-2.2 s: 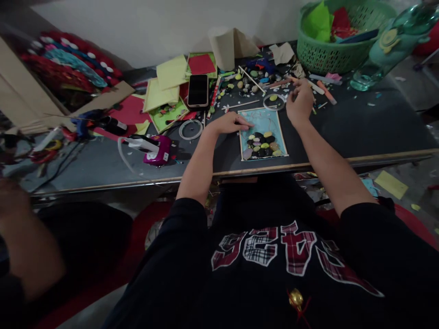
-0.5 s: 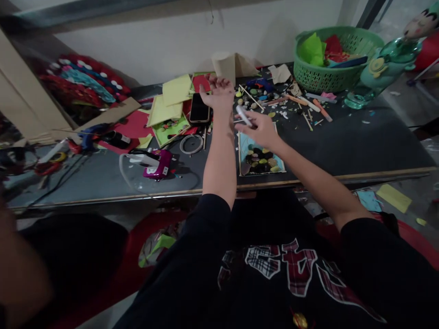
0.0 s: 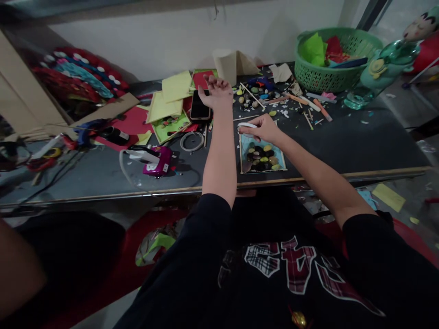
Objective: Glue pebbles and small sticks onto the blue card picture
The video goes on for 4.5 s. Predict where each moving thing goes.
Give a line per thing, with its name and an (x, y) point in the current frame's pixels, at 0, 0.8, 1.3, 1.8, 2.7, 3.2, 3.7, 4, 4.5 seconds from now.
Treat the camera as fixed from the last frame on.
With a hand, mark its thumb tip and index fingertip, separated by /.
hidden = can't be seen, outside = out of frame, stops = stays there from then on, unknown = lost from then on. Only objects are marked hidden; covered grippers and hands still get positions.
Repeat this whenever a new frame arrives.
white tape roll: (248, 126) (265, 106) (258, 111) (260, 110) (265, 111) (267, 111) (270, 111) (271, 113) (273, 113)
left hand: (248, 90)/(247, 89) (266, 125)/(263, 106) (260, 121)/(260, 108) (257, 122)/(259, 113) (260, 125)/(260, 122) (258, 123)/(262, 122) (255, 119)/(256, 121) (255, 123)/(258, 121) (228, 105)/(226, 100)
right hand: (237, 133)/(239, 135) (262, 117)/(251, 114) (251, 126)/(248, 118) (256, 125)/(251, 118) (258, 124)/(259, 125) (263, 115)/(266, 119) (260, 120)/(260, 118) (261, 121)/(262, 119) (268, 115)/(266, 116)

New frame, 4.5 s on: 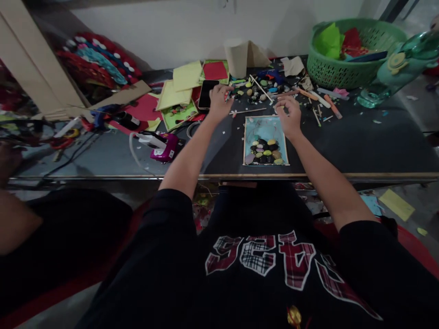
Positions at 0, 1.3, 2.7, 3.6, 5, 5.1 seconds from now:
small yellowish pebble: (227, 95) (259, 130) (268, 136) (269, 137) (267, 111) (266, 111)
left hand: (236, 96)/(234, 92) (259, 133)/(261, 131) (266, 138)/(268, 138) (267, 139)/(270, 140) (268, 112)/(267, 108) (268, 112)/(267, 108)

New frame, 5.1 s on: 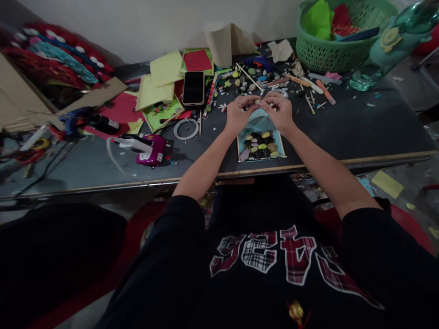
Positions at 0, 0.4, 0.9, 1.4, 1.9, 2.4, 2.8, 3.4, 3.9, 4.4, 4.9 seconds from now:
small yellowish pebble: (258, 102) (258, 103) (259, 106) (258, 112) (257, 113) (256, 108) (254, 106) (256, 112) stops
left hand: (260, 104)/(258, 99) (259, 105)/(256, 99) (259, 106)/(258, 103) (260, 116)/(260, 111) (261, 115)/(258, 112) (259, 108)/(259, 107) (257, 109)/(255, 108) (255, 114)/(255, 114) (258, 115)/(254, 116) (257, 112)/(259, 110) (255, 111)/(257, 109)
right hand: (260, 104)/(259, 104) (258, 104)/(258, 104) (256, 105)/(258, 104) (256, 113)/(260, 109) (258, 109)/(258, 102) (255, 112)/(260, 96) (251, 110)/(251, 96) (254, 115)/(251, 100) (252, 116)/(251, 104) (254, 109)/(254, 98) (254, 111)/(253, 104)

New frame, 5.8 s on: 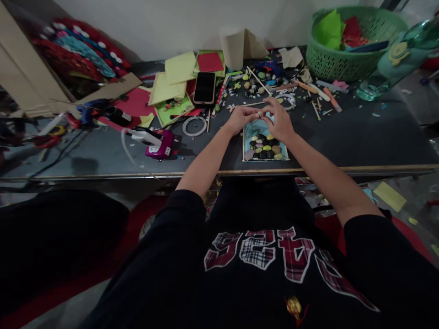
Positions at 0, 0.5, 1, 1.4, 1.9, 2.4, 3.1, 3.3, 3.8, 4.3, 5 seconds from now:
left hand: (263, 116)/(263, 116) (266, 117)/(266, 121) (265, 118)/(268, 119) (265, 120)/(267, 121) (266, 119)/(266, 121) (265, 121)/(263, 122) (266, 114)/(267, 110) (265, 114)/(268, 107) (264, 117)/(265, 111) (265, 119)/(263, 122) (266, 118)/(268, 116)
right hand: (262, 118)/(259, 103) (263, 115)/(265, 94) (265, 119)/(262, 106) (266, 120)/(261, 108) (263, 118)/(260, 106) (263, 121)/(259, 109) (266, 112)/(265, 106) (268, 111)/(264, 106) (264, 113)/(260, 106) (266, 119)/(260, 110) (267, 116)/(260, 108)

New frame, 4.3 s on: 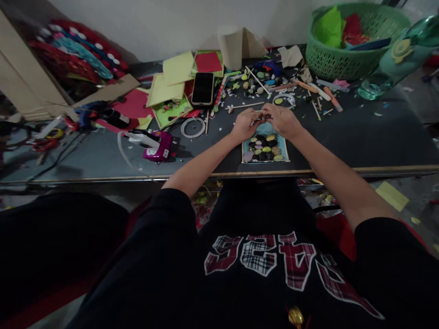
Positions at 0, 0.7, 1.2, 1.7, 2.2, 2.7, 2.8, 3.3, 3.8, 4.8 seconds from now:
small yellowish pebble: (262, 116) (265, 115) (262, 112) (260, 111) (263, 118) (266, 107) (267, 124) (266, 134) (265, 135) hidden
left hand: (264, 120)/(262, 123) (265, 118)/(268, 116) (264, 114)/(265, 108) (262, 113)/(263, 109) (265, 117)/(260, 120) (261, 114)/(259, 113) (260, 115)/(260, 112) (254, 119)/(260, 119) (257, 119)/(260, 121) (255, 114)/(254, 109)
right hand: (265, 120)/(259, 111) (266, 117)/(259, 109) (265, 113)/(263, 102) (278, 102)/(275, 94) (268, 104)/(268, 102) (257, 106)/(261, 109) (260, 120)/(265, 121) (264, 134)/(269, 129) (266, 137)/(271, 127) (246, 125)/(252, 105)

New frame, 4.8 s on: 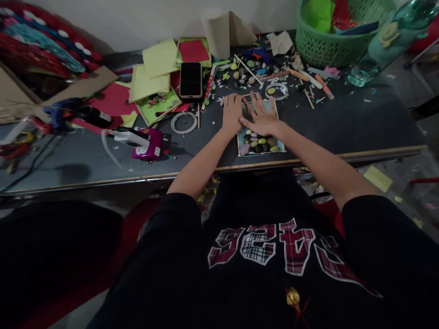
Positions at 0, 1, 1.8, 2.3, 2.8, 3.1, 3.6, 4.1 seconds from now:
white tape roll: (276, 91) (276, 91) (274, 91) (257, 91) (262, 86) (277, 81) (270, 82) (270, 85)
left hand: (248, 107)/(246, 101) (245, 105)/(244, 93) (244, 107)/(238, 96) (254, 99)/(254, 84) (243, 86)/(243, 77) (250, 89)/(249, 73) (251, 92)/(251, 77) (248, 90)/(251, 89)
right hand: (240, 118)/(244, 97) (243, 98)/(250, 76) (269, 97)/(271, 101) (257, 100)/(252, 94) (268, 87)/(260, 88) (284, 81)/(275, 84) (276, 84)/(269, 90) (274, 83)/(269, 91)

